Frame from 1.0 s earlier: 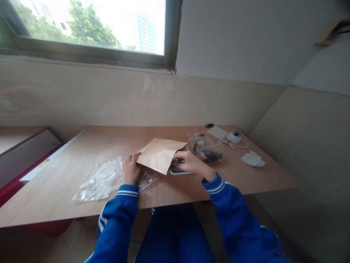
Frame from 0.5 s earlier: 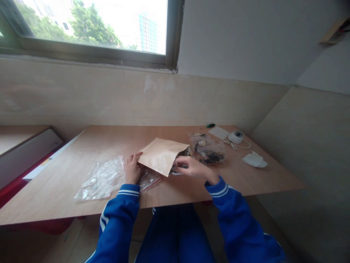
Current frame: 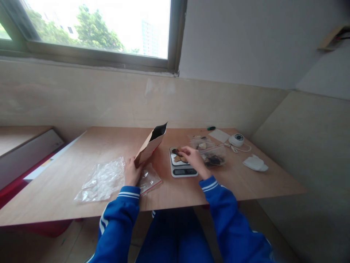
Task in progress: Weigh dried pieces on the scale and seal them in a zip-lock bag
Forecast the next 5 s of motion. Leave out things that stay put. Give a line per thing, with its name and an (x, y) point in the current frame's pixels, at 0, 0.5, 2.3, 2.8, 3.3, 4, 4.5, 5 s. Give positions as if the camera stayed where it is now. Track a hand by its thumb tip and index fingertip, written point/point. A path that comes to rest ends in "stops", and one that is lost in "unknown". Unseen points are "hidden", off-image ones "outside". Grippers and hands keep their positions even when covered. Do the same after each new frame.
brown paper pouch with red label: (151, 145) (151, 145) (163, 158) (154, 145) (151, 144) (146, 143) stops
small clear zip-lock bag: (149, 180) (149, 180) (149, 180) (149, 180) (149, 180) (149, 180) (152, 189) (150, 189)

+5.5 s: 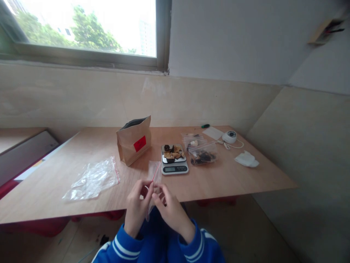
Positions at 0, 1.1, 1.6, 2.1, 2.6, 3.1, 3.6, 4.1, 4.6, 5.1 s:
small clear zip-lock bag: (153, 183) (155, 169) (162, 167) (160, 164) (161, 167) stops
bunch of dried brown pieces: (173, 153) (173, 153) (173, 151) (171, 152) (171, 153) (169, 150) (162, 156) (163, 177) stops
left hand: (153, 186)/(151, 186) (145, 166)/(149, 168) (152, 158)/(156, 151) (149, 161)/(151, 163) (151, 162)/(150, 168) (151, 161)/(152, 167) (150, 160)/(152, 164) stops
right hand: (156, 194)/(154, 187) (183, 158)/(181, 152) (180, 148)/(178, 145) (172, 158)/(171, 153) (174, 157)/(175, 157) (172, 152)/(174, 150) (162, 160)/(160, 157) (165, 154)/(163, 147) (168, 156)/(165, 155) (169, 156)/(169, 152)

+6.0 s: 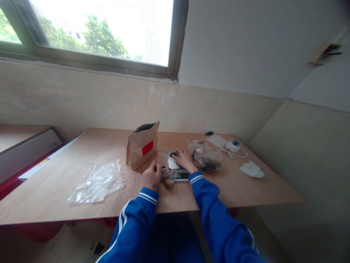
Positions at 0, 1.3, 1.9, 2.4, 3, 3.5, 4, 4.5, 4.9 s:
small clear zip-lock bag: (167, 173) (167, 174) (168, 169) (173, 180) (173, 179) (173, 178) (176, 180) (175, 181) (172, 180)
bunch of dried brown pieces: (168, 181) (167, 179) (168, 172) (174, 182) (174, 181) (174, 181) (177, 182) (177, 183) (174, 183)
left hand: (157, 165)/(158, 169) (155, 164)/(157, 167) (154, 164)/(154, 161) (162, 167)/(163, 170) (161, 166)/(162, 167) (159, 166)/(159, 167) (162, 170)/(162, 171) (163, 170)/(163, 172) (160, 170)/(160, 170)
right hand: (173, 156)/(176, 150) (171, 163)/(170, 158) (179, 166)/(176, 160) (187, 172)/(186, 176) (188, 172)/(187, 172) (190, 172)/(187, 170) (194, 172)/(190, 171) (191, 172)/(188, 171) (187, 173)/(186, 172)

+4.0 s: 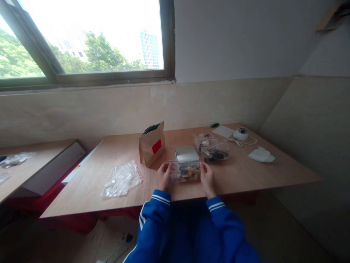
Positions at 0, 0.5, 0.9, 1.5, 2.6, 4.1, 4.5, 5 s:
bunch of dried brown pieces: (187, 173) (187, 174) (184, 174) (184, 175) (184, 176) (185, 179) stops
left hand: (172, 164)/(172, 165) (172, 164)/(173, 166) (170, 164)/(171, 165) (169, 164)/(170, 166) (173, 166)/(173, 166) (177, 168)/(176, 168) stops
right hand: (201, 163)/(198, 162) (199, 163)/(197, 163) (195, 164)/(194, 164) (194, 165)/(194, 165) (193, 166)/(193, 167) (191, 168)/(191, 169) (189, 170)/(188, 169) (187, 168)/(187, 170)

